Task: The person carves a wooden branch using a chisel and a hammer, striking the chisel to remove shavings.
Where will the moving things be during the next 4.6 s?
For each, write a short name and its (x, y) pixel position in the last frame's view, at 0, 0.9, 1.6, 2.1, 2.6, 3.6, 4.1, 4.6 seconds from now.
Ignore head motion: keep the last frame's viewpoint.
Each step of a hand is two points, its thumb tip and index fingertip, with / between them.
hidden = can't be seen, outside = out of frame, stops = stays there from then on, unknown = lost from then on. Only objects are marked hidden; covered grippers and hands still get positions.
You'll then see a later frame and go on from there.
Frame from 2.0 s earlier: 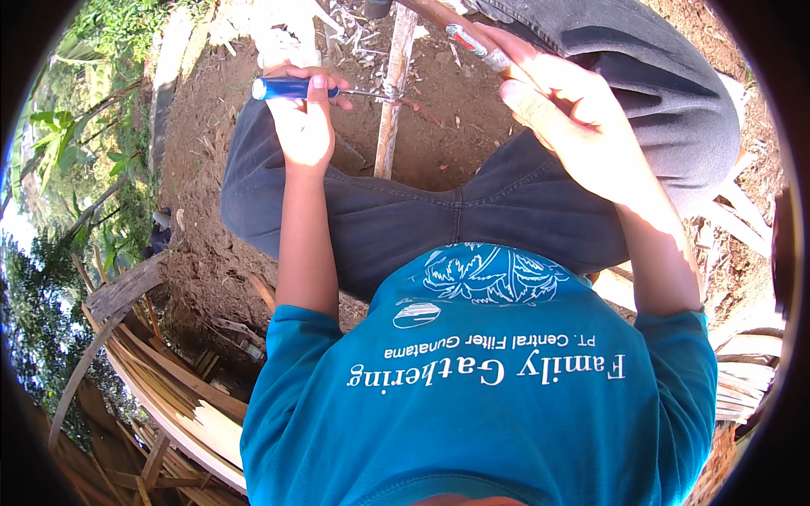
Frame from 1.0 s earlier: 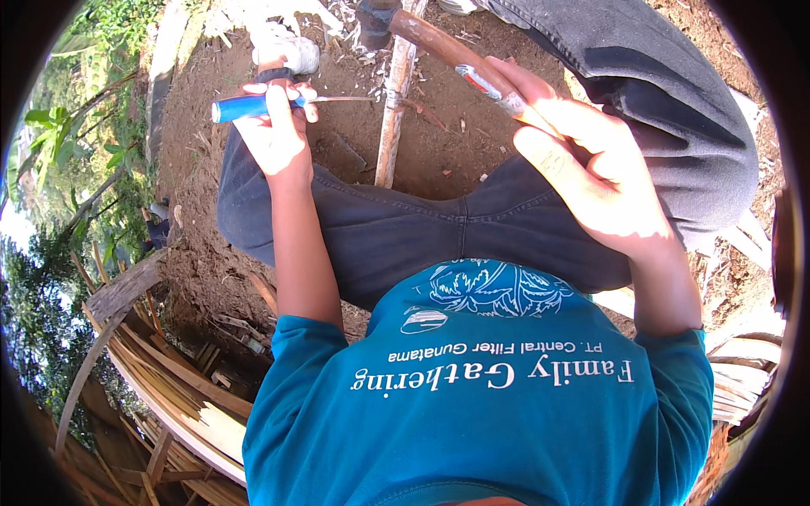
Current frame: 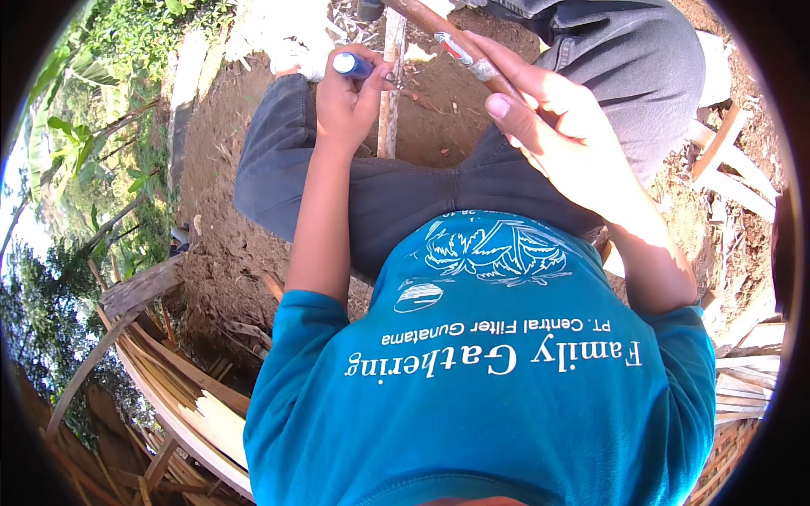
blue-handled chisel: (361, 70) (371, 62) (378, 60) (382, 61) (387, 57) (392, 64) (390, 70) (387, 61)
wooden-handled hammer: (456, 44) (460, 77) (453, 87) (470, 87) (482, 73) (447, 75) (459, 70) (468, 69)
left hand: (385, 66)/(374, 57) (375, 74)/(367, 44) (378, 76)/(370, 54) (383, 73)/(382, 39) (387, 72)/(394, 42) (391, 78)/(403, 56) (392, 82)/(406, 63) (388, 76)/(402, 54)
right hand: (493, 101)/(468, 40) (494, 141)/(475, 73) (497, 159)/(474, 103) (490, 157)/(473, 96) (493, 141)/(478, 79) (499, 146)/(486, 94) (492, 129)/(479, 73) (494, 131)/(479, 70)

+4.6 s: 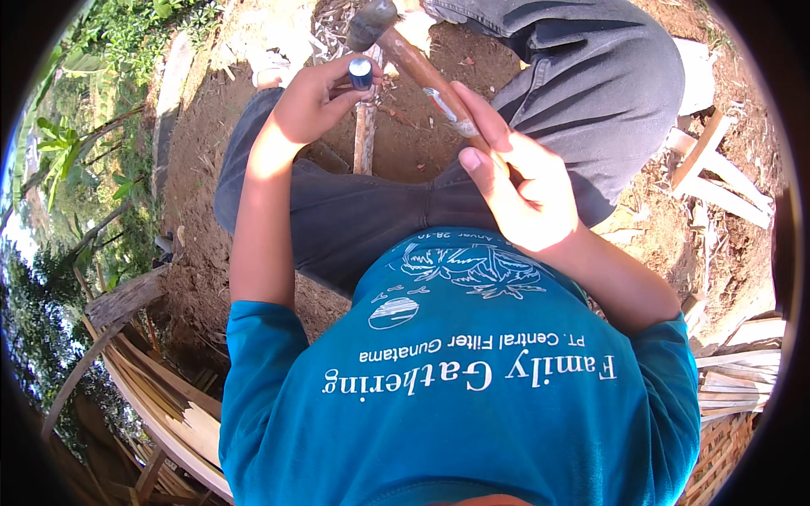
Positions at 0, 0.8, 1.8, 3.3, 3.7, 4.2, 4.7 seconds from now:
blue-handled chisel: (362, 78) (358, 62) (334, 89) (331, 82) (289, 98) (348, 87) (329, 86)
wooden-handled hammer: (437, 91) (414, 69) (428, 41) (423, 72) (435, 69) (433, 66) (441, 56)
left hand: (363, 94)/(377, 71) (358, 77)/(371, 56) (337, 98)/(344, 81) (336, 90)/(336, 73) (292, 96)/(275, 84) (350, 98)/(356, 78) (335, 93)/(338, 75)
right hand: (461, 153)/(448, 92) (448, 119)/(432, 64) (452, 89)/(435, 49) (460, 128)/(437, 76) (464, 116)/(444, 75) (459, 114)/(443, 64) (466, 105)/(447, 63)

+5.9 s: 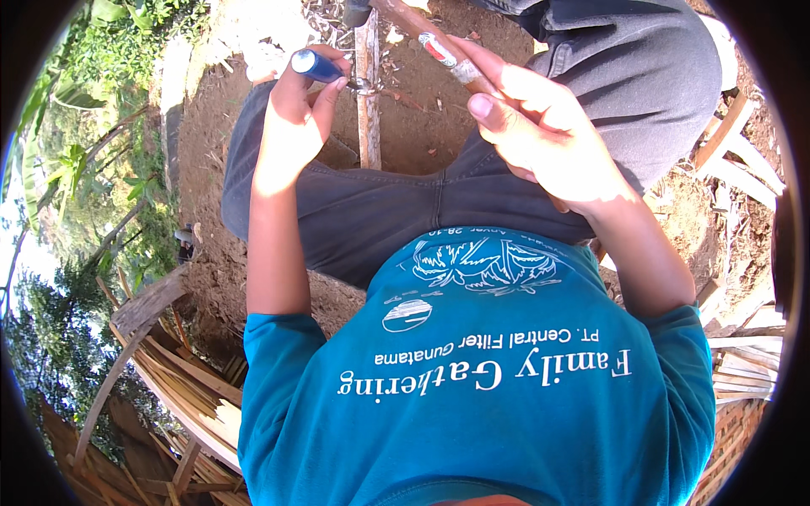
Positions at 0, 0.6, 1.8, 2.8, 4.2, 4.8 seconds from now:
blue-handled chisel: (328, 72) (332, 82) (348, 90) (337, 75) (326, 86) (337, 84)
wooden-handled hammer: (439, 47) (434, 50) (424, 121) (398, 119) (405, 28) (386, 85)
left hand: (339, 81)/(341, 56) (338, 93)/(343, 62) (353, 101)/(355, 76) (346, 93)/(351, 68) (331, 97)/(337, 72) (341, 93)/(346, 69)
right hand: (470, 103)/(446, 43) (465, 110)/(444, 44) (445, 195)/(424, 150) (443, 180)/(414, 121) (451, 87)/(421, 15) (451, 138)/(410, 72)

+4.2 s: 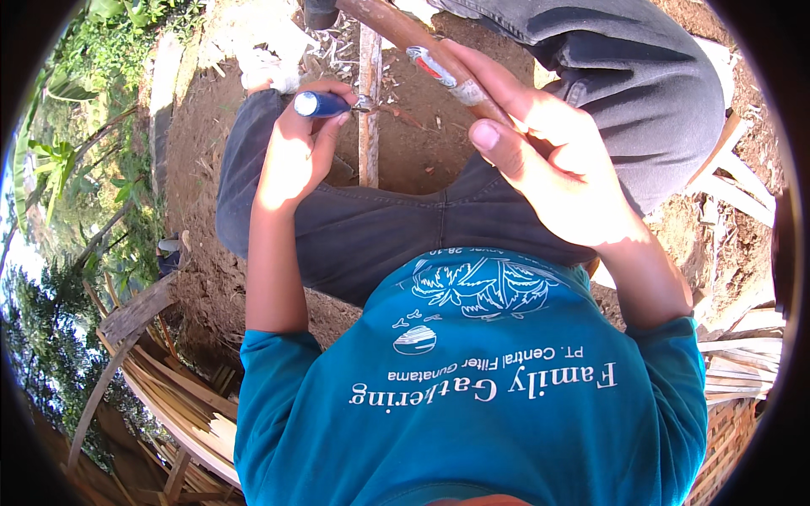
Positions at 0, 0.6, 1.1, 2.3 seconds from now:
blue-handled chisel: (332, 105) (343, 103) (342, 106) (304, 116)
wooden-handled hammer: (434, 62) (408, 119) (404, 118) (426, 80)
left hand: (337, 116)/(344, 90) (346, 113)/(353, 88) (352, 120)/(355, 100) (307, 114)/(296, 104)
right hand: (477, 130)/(449, 48) (470, 177)/(434, 107) (466, 179)/(423, 113) (467, 142)/(440, 78)

